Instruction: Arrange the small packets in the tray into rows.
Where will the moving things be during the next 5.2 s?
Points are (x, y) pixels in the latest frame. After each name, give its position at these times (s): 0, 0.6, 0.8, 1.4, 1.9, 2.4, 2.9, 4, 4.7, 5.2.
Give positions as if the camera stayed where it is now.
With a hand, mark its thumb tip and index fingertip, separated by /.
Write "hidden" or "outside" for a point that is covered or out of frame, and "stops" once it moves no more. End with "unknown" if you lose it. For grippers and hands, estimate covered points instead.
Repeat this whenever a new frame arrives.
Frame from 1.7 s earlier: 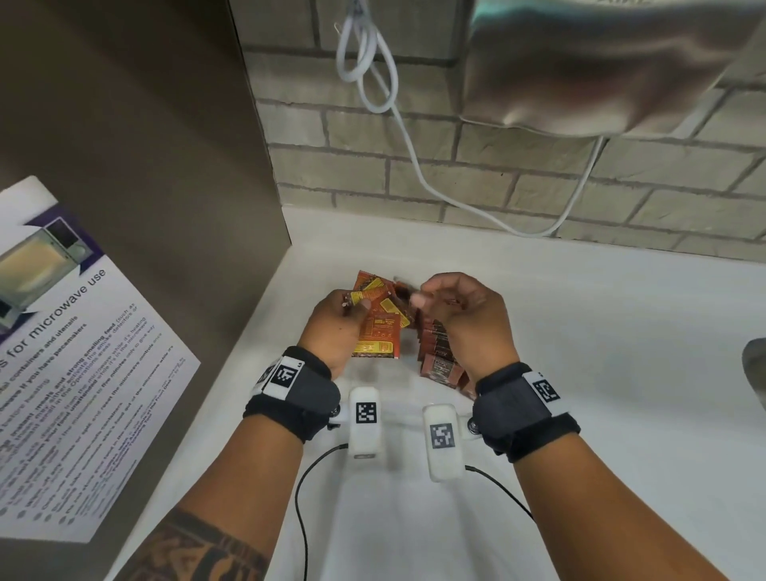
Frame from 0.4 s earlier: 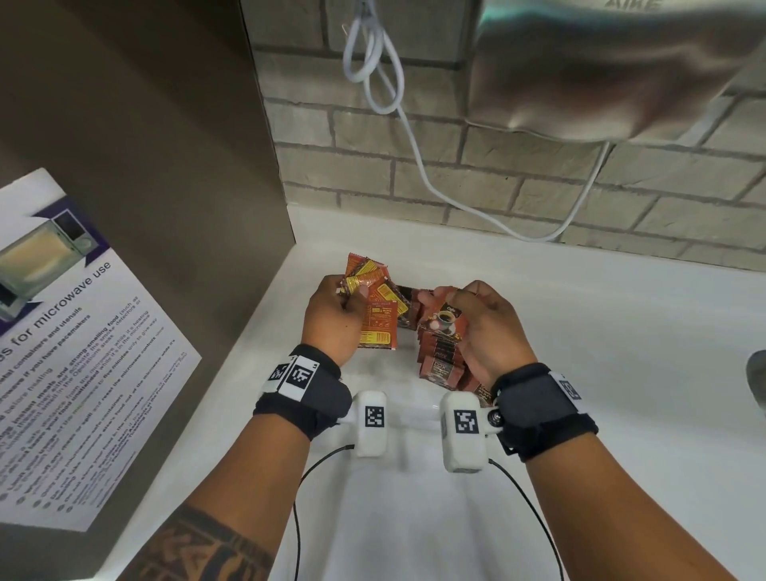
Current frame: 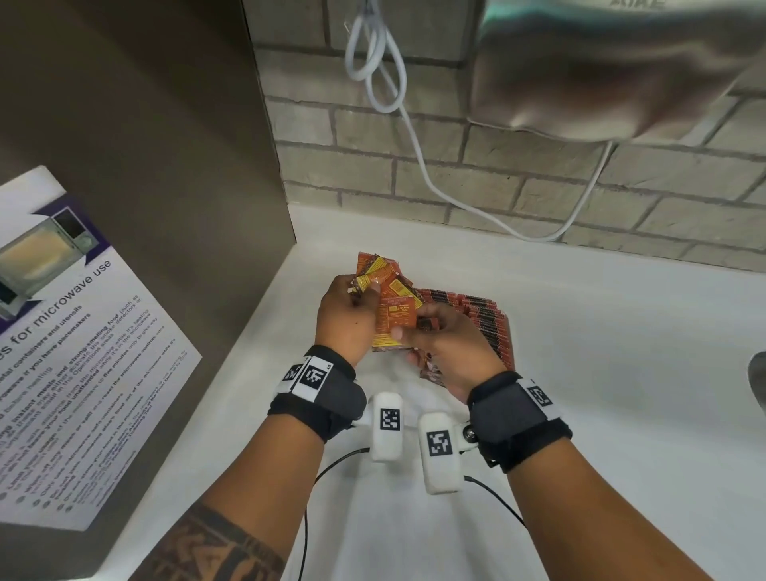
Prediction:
bunch of orange coffee packets: (388, 300) (386, 286) (399, 295) (386, 283) (384, 287) (386, 293) (392, 298) (381, 281) (397, 287) (398, 294)
left hand: (379, 275)/(373, 282) (376, 287)/(380, 286) (384, 286)/(388, 287) (373, 272)/(372, 274) (371, 275)/(369, 277) (373, 282)/(374, 283) (377, 286)/(380, 288) (372, 280)/(369, 279) (403, 293)/(396, 284) (405, 301)/(407, 280)
right hand: (391, 332)/(403, 320) (383, 314)/(397, 299) (392, 315)/(419, 280) (422, 284)/(422, 286) (433, 306)/(439, 287) (426, 320)/(432, 301) (433, 295)/(422, 297) (424, 288)/(416, 276) (422, 293)/(429, 272) (409, 304)/(417, 291)

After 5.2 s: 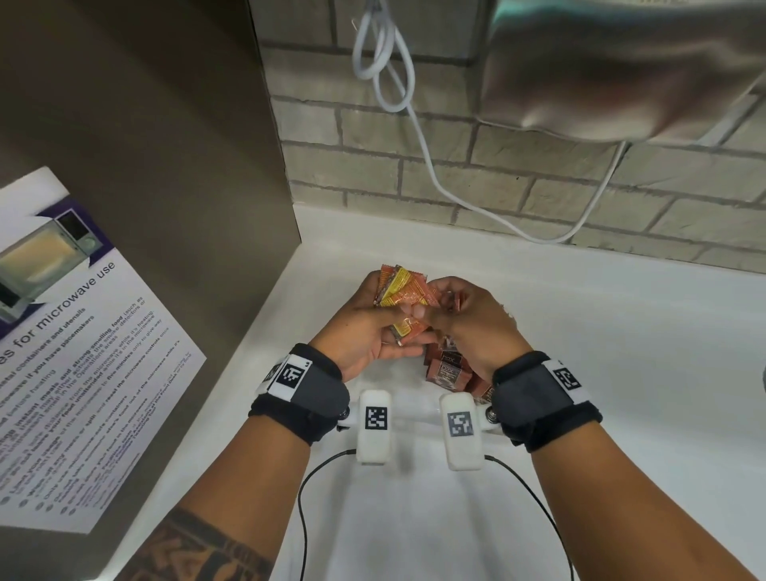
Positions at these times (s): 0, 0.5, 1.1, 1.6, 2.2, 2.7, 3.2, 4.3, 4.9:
bunch of orange coffee packets: (405, 297) (394, 292) (396, 289) (390, 284) (402, 291) (398, 291) (392, 293) (440, 318) (428, 316)
left hand: (412, 304)/(414, 282) (386, 285)/(399, 269) (415, 301)/(407, 274) (412, 307)/(399, 275) (412, 297)/(413, 276) (405, 303)/(407, 281) (396, 296)/(402, 284) (446, 361)/(456, 263) (419, 337)/(454, 288)
right hand: (416, 307)/(424, 294) (423, 307)/(416, 294) (419, 298)/(424, 287) (436, 316)/(448, 291) (423, 311)/(426, 295) (453, 293)/(443, 280) (446, 295)/(450, 277) (421, 305)/(412, 287) (419, 302)/(415, 304)

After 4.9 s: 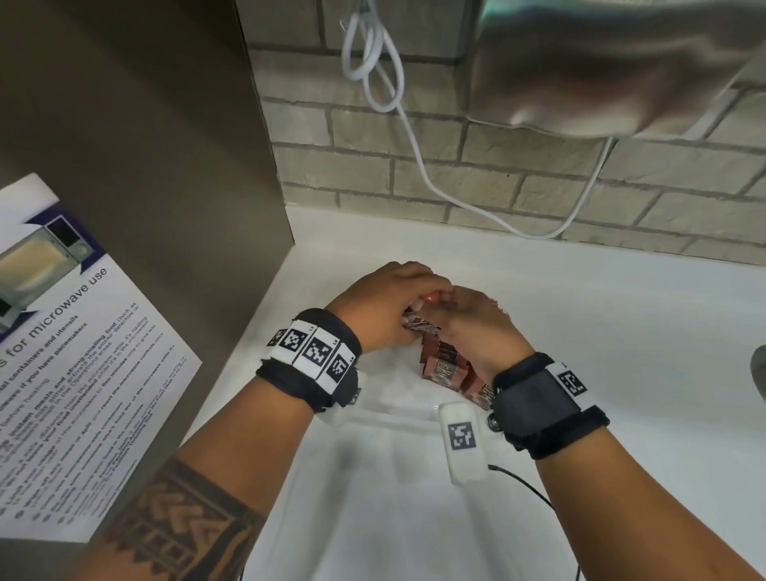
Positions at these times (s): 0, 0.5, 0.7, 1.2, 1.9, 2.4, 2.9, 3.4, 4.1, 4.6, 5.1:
bunch of orange coffee packets: (423, 314) (405, 297) (399, 301) (387, 293) (370, 362) (385, 355) (387, 353) (383, 351) (373, 318) (382, 360) (387, 352)
orange and black coffee packet: hidden hidden hidden (403, 293) (400, 306) (399, 306) (399, 304) (402, 311) hidden hidden hidden
left hand: (415, 335)/(448, 286) (431, 282)/(445, 272) (427, 295)/(433, 281) (421, 321)/(421, 287) (402, 348)/(396, 348) (408, 345)/(399, 352) (412, 343)/(404, 349) (398, 346)/(397, 347) (398, 328)/(401, 314) (409, 353)/(398, 360) (415, 342)/(402, 350)
right hand: (413, 300)/(409, 302) (415, 299)/(408, 296) (424, 277)/(429, 267) (413, 278)/(410, 272) (417, 289)/(409, 296) (416, 303)/(412, 308) (414, 302)/(406, 302) (418, 288)/(410, 290) (405, 278)/(408, 279) (412, 300)/(409, 306) (420, 304)/(406, 308)

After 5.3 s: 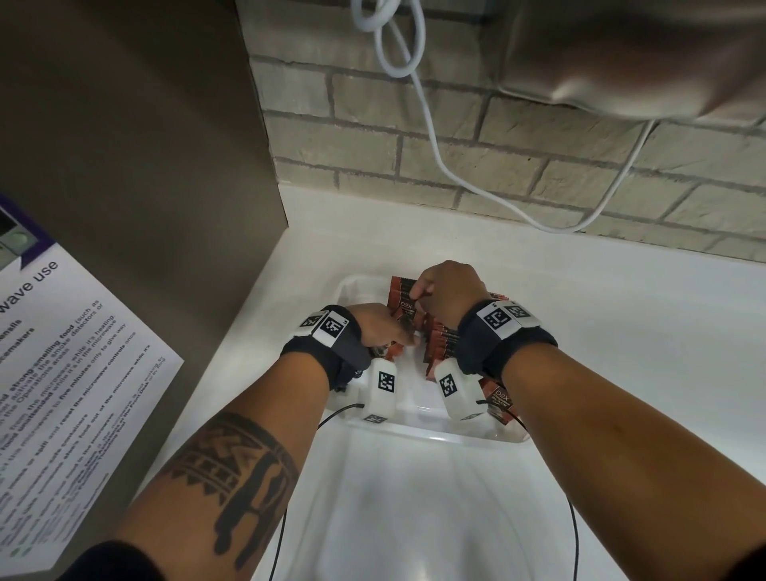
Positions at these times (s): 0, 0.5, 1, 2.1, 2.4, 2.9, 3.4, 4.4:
bunch of orange coffee packets: (388, 351) (380, 333) (385, 297) (362, 352) (377, 354) (380, 355) (382, 357) (360, 334)
orange and black coffee packet: hidden hidden (405, 287) (408, 307) (404, 308) (403, 309) (407, 312) (405, 321)
left hand: (419, 341)/(404, 344) (409, 335)/(402, 335) (417, 321)/(425, 292) (394, 341)/(376, 350) (405, 351)/(396, 352) (407, 346)/(398, 350) (408, 349)/(401, 350) (392, 346)/(368, 353)
right hand: (421, 302)/(411, 301) (418, 284)/(412, 287) (410, 275)/(412, 276) (422, 285)/(409, 292) (421, 298)/(407, 309) (423, 302)/(410, 313) (423, 297)/(411, 301) (436, 274)/(427, 282)

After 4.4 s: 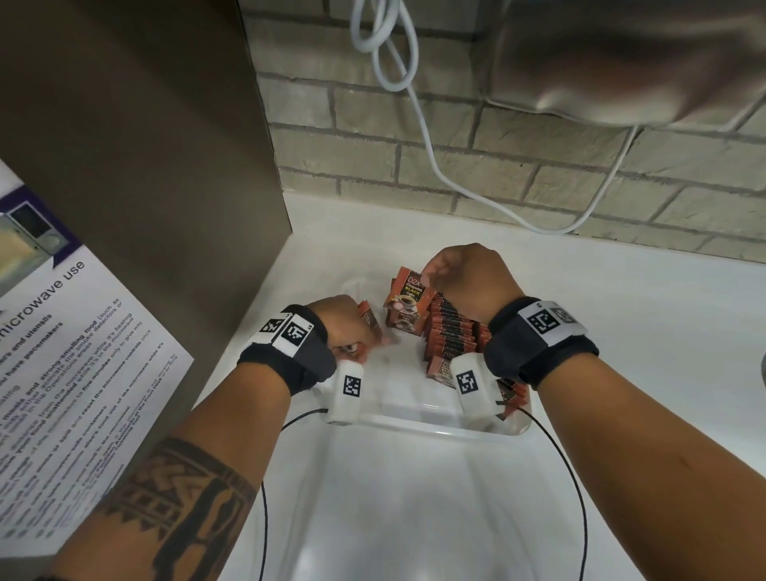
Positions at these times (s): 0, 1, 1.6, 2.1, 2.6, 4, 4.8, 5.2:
bunch of orange coffee packets: (361, 333) (385, 355) (386, 355) (386, 321) (388, 297) (382, 359) (397, 302) (398, 296)
orange and black coffee packet: (410, 292) (405, 313) (405, 313) hidden hidden hidden hidden hidden
orange and black coffee packet: hidden hidden hidden hidden (398, 294) (403, 313) hidden hidden
left hand: (392, 344)/(370, 352) (409, 347)/(406, 344) (413, 346)/(406, 346) (404, 329)/(409, 328) (416, 321)/(419, 308) (411, 348)/(405, 346) (411, 329)/(420, 319) (415, 333)/(412, 315)
right hand: (433, 274)/(425, 282) (420, 307)/(412, 317) (418, 309)/(414, 312) (409, 299)/(409, 298) (404, 286)/(407, 286) (419, 304)/(409, 310) (404, 298)/(409, 299) (408, 286)/(413, 288)

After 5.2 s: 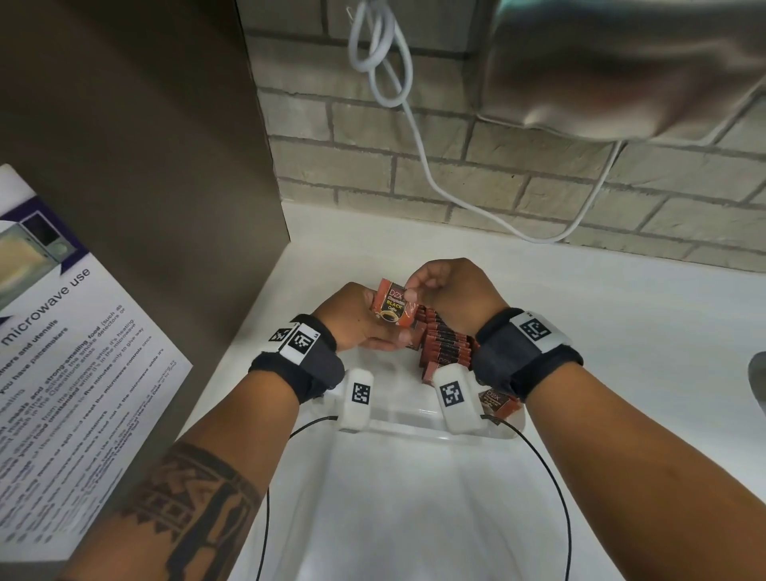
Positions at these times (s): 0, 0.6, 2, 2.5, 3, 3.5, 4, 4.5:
left hand: (411, 339)/(408, 321) (400, 347)/(374, 358) (406, 353)/(407, 357) (424, 386)/(420, 392) (436, 369)/(435, 379) (308, 342)/(317, 319) (322, 353)/(333, 326) (323, 351)/(334, 328)
right hand: (404, 293)/(409, 294) (420, 297)/(411, 302) (416, 319)/(413, 322) (487, 326)/(480, 328) (526, 373)/(540, 363) (529, 374)/(523, 368) (525, 381)/(524, 371) (534, 388)/(529, 378)

